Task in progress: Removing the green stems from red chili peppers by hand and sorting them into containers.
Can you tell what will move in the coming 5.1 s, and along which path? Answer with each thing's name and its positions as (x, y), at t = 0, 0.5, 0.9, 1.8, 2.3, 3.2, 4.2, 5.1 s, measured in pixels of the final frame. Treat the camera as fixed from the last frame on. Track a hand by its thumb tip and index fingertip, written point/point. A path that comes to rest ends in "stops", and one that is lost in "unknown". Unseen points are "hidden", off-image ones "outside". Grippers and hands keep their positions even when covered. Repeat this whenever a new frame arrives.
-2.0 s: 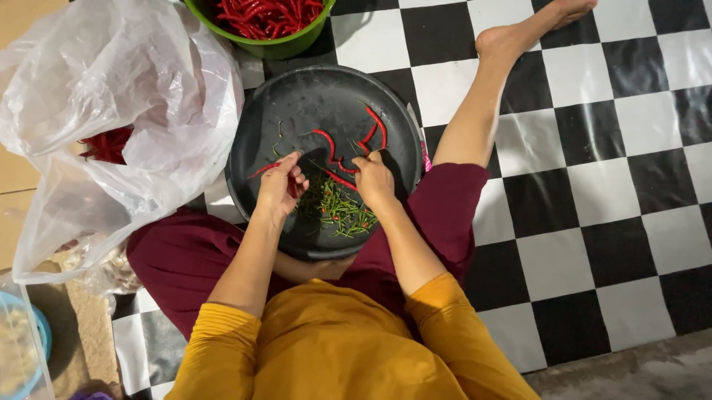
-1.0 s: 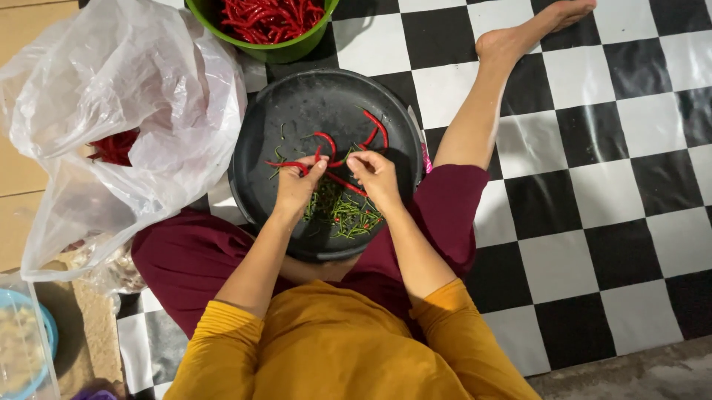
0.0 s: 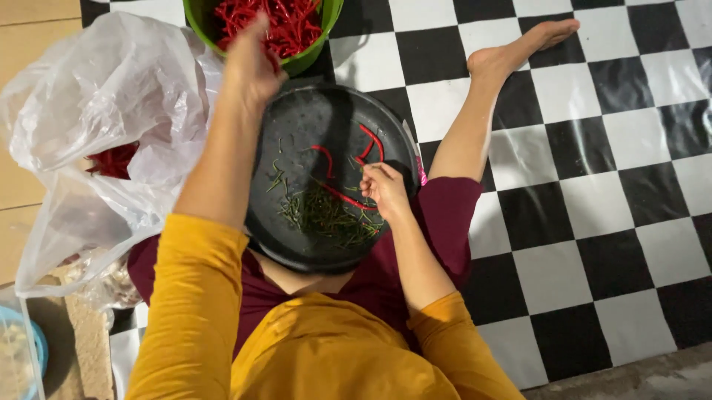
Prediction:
arched red chili: (376, 140) (375, 135) (361, 147) (345, 176) (333, 172) (309, 173) (320, 179) hidden
short bent red chili: (366, 151) (366, 151) (366, 151) (366, 151) (366, 151) (340, 185) (336, 186) hidden
left hand: (261, 26)/(270, 31) (332, 149)/(323, 140) (330, 181)/(331, 171) (342, 187)/(341, 179) (333, 182)/(330, 178) (329, 174)/(329, 168) (340, 186)/(340, 180) (288, 47)/(295, 36)
right hand: (366, 168)/(366, 170) (368, 171)/(368, 152) (360, 176)/(366, 163) (353, 167)/(354, 170) (360, 171)/(368, 164) (343, 184)/(337, 180) (350, 173)/(349, 176) (370, 163)/(373, 167)

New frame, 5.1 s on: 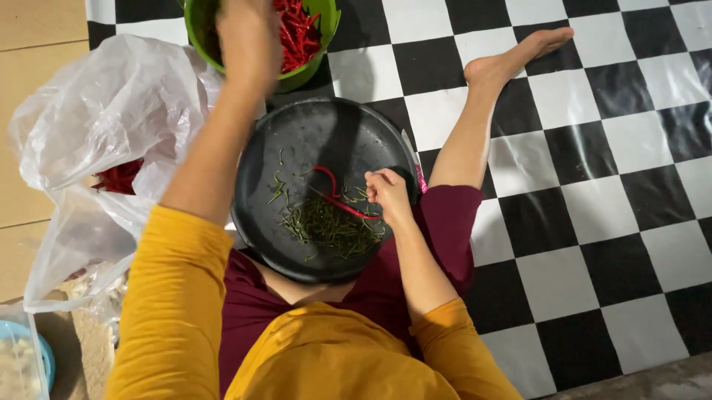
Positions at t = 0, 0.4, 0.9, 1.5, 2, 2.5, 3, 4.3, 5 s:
curved red chili: (330, 176) (326, 172) (320, 167) (326, 171) (307, 147) hidden hidden hidden hidden
long straight red chili: (349, 209) (349, 209) (349, 209) (349, 209) (349, 209) (349, 209) (337, 203) (334, 193) (322, 199)
left hand: (285, 63)/(291, 52) (325, 180)/(331, 176) (322, 169)/(317, 169) (332, 182)/(325, 179) (313, 145)/(306, 157) (313, 162)/(311, 153) (297, 200)/(297, 194) (330, 193)/(331, 185) (322, 193)/(324, 177)
right hand: (366, 173)/(369, 177) (361, 197)/(366, 191) (351, 186)/(347, 180) (345, 189)/(344, 191) (380, 173)/(382, 177) (372, 193)/(374, 176) (356, 206)/(361, 199) (350, 181)/(350, 184) (356, 192)/(361, 180)

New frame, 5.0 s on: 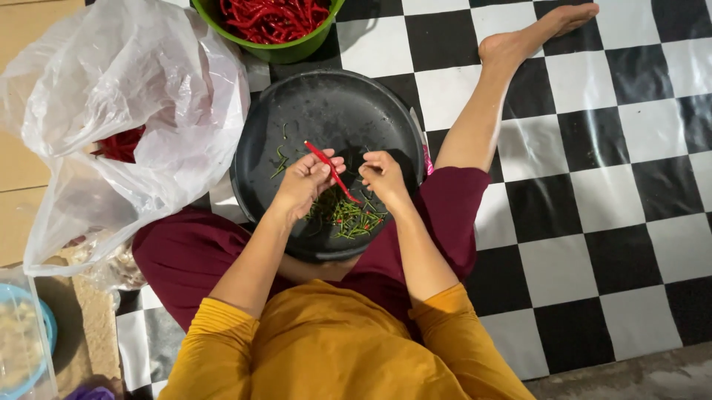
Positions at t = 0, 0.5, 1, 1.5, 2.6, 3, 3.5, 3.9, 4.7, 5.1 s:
white plastic bag of chilies: (129, 122) (129, 122) (123, 115) (147, 123) (144, 132) (135, 131) (140, 128) (146, 127) (175, 122) (168, 112)
long straight red chili: (330, 169) (303, 72) hidden hidden hidden hidden hidden hidden hidden hidden
handful of red chilies: hidden hidden hidden hidden hidden hidden hidden hidden (120, 120) (99, 126)
left hand: (327, 167)/(330, 151) (283, 69)/(278, 67) (235, 125)/(215, 99) (274, 144)/(274, 119) (139, 102)/(165, 98) (144, 67)/(166, 67) (146, 111)/(158, 106) (164, 107)/(170, 97) (179, 104)/(183, 97) (103, 120)/(98, 109)
right hand: (362, 168)/(367, 157) (364, 166)/(367, 154) (362, 171)/(364, 161) (367, 172)/(363, 162) (365, 168)/(359, 164) (366, 168)/(359, 164) (366, 170)/(360, 165) (367, 170)/(362, 165) (381, 171)/(374, 165) (385, 167)/(379, 161)

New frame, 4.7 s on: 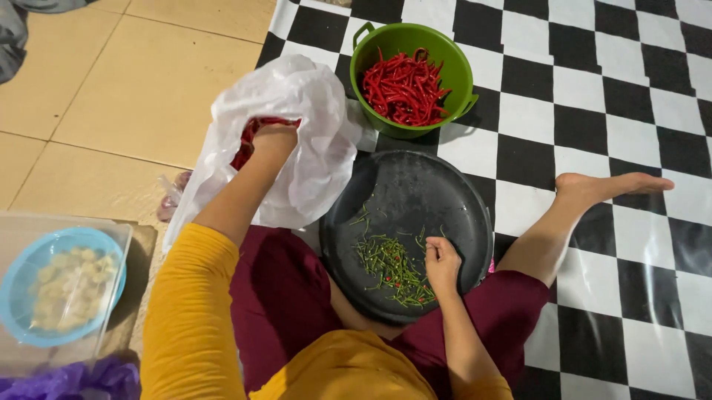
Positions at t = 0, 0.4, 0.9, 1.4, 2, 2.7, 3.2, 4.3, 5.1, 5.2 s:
white plastic bag of chilies: (278, 150) (287, 142) (261, 141) stops
handful of red chilies: (254, 136) (252, 140) (187, 132) (278, 160) (414, 200) (364, 141) stops
small red chili: hidden hidden hidden hidden hidden (348, 205) hidden (367, 193) (363, 197) (363, 199)
left hand: (287, 138)/(291, 133) (239, 131)/(236, 122) (164, 138)/(163, 125) unknown
right hand: (433, 248)/(429, 241) (438, 246)/(434, 239) (443, 245)/(441, 238) (439, 237)/(438, 232) (440, 242)/(438, 235) (419, 222)/(415, 215) (350, 204)/(351, 199) (377, 207)/(379, 201) (380, 205)/(382, 208) (383, 205)/(386, 210)

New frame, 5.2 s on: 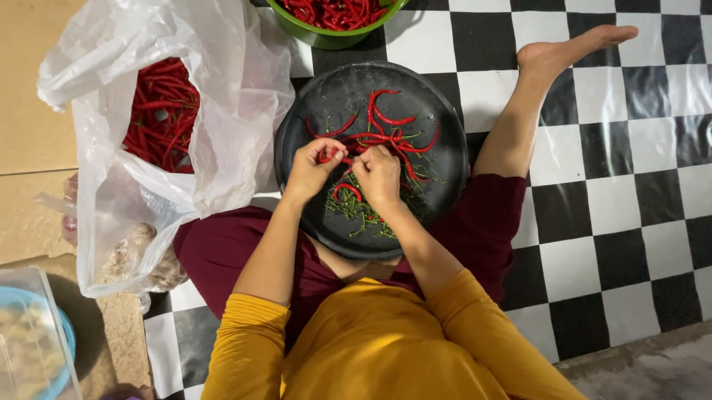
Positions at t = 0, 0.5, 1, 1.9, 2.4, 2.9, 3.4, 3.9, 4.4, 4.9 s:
small red chili: (332, 157) (316, 148) (325, 163) (313, 150) (313, 142) hidden hidden hidden hidden hidden
small curled red chili: (348, 188) (344, 187) (350, 159) (343, 149) (324, 140) (330, 157) hidden hidden hidden hidden
long hooked red chili: (372, 106) (372, 106) (372, 106) (372, 106) (376, 97) (340, 106) (308, 130) (290, 122) (293, 125) (322, 129)
crescent red chili: (428, 146) (428, 146) (428, 146) (428, 146) (428, 146) (428, 146) (428, 146) (428, 146) (428, 146) (365, 110)
left hand: (343, 155)/(344, 146) (317, 139)/(311, 128) (348, 165)/(344, 147) (328, 145)/(329, 139) (308, 132)/(306, 137) (325, 139)/(325, 137) (332, 142)/(333, 141) (317, 130)/(319, 131) (319, 132)/(320, 135) (340, 150)/(339, 137)
right hand: (358, 160)/(362, 164) (351, 195)/(358, 189) (353, 164)/(355, 158) (370, 148)/(368, 153) (362, 118)/(355, 112) (355, 141)/(356, 132) (352, 161)/(348, 154) (364, 173)/(365, 164) (366, 140)/(364, 135) (366, 116)/(358, 105)

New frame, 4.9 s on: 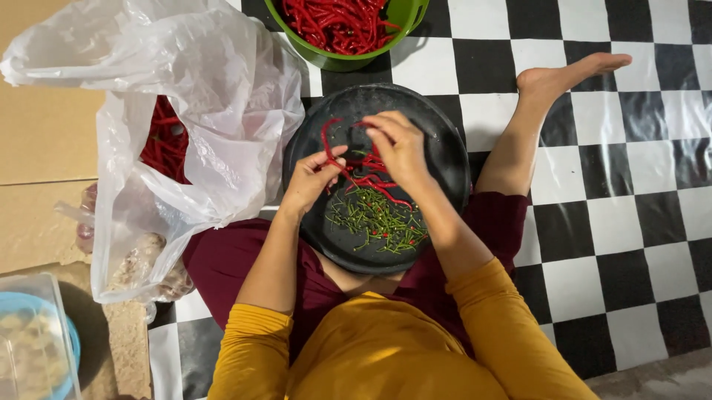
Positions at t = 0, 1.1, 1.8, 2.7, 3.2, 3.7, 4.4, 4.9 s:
long hooked red chili: (327, 142) (306, 129) (299, 130) hidden hidden hidden hidden hidden
crescent red chili: (369, 126) (331, 153) (326, 152) hidden hidden hidden hidden hidden
long tapered red chili: hidden hidden hidden (360, 148) (360, 148) (352, 152) (341, 156) (336, 158)
left hand: (344, 163)/(343, 150) (328, 150)/(328, 145) (322, 149)/(321, 142) (339, 102)/(329, 109) (350, 163)/(340, 171) (345, 165)/(343, 164) (333, 152)/(339, 150) (327, 151)/(334, 146)
right hand: (370, 131)/(363, 121) (360, 162)/(353, 153) (378, 163)/(378, 162) (378, 180)/(384, 191) (409, 138)/(406, 118) (404, 152)/(403, 154) (362, 177)/(358, 167) (361, 182)/(359, 173)

